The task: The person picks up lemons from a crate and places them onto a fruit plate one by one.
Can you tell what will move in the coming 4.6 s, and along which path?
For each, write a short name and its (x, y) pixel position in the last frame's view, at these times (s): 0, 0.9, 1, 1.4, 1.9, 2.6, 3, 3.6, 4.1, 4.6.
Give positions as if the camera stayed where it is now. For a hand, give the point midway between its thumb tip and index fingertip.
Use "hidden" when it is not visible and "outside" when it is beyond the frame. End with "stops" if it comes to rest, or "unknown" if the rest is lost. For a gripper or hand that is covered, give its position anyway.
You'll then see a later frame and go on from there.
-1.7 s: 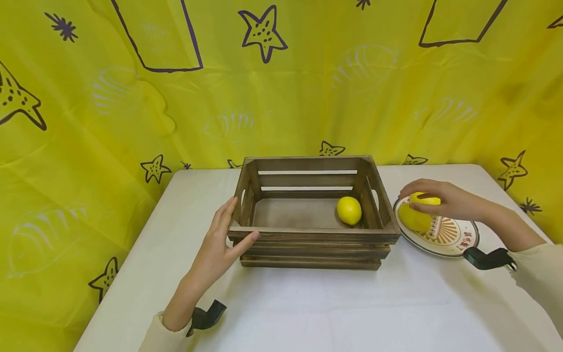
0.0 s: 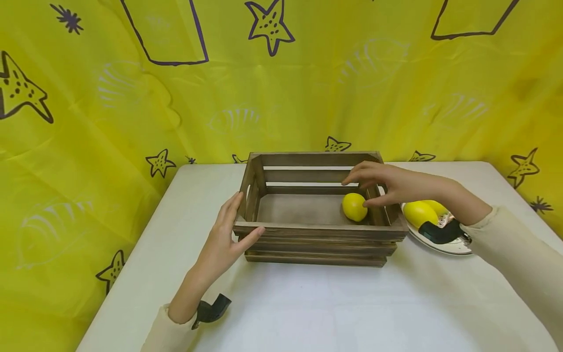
yellow lemon: (355, 207) (355, 207) (355, 207) (354, 207) (357, 209) (355, 213) (348, 213) (340, 206) stops
right hand: (358, 196) (351, 210) (352, 210) (357, 211) (360, 217) (362, 226) (354, 224) (339, 215) stops

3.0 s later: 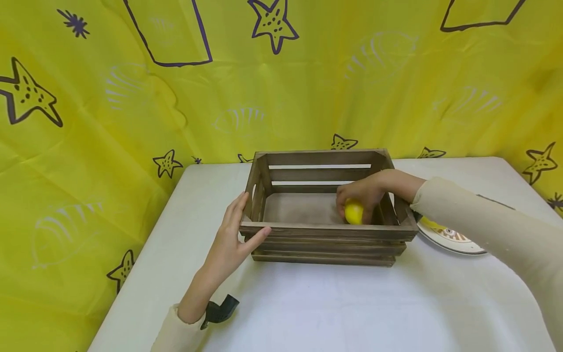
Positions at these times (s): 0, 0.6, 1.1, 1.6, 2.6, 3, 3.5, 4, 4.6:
yellow lemon: (355, 212) (346, 205) (344, 205) (345, 204) (371, 189) (397, 188) (435, 198) (454, 215) (457, 224)
right hand: (362, 224) (345, 214) (342, 214) (343, 211) (370, 196) (395, 194) (433, 202) (458, 221) (460, 231)

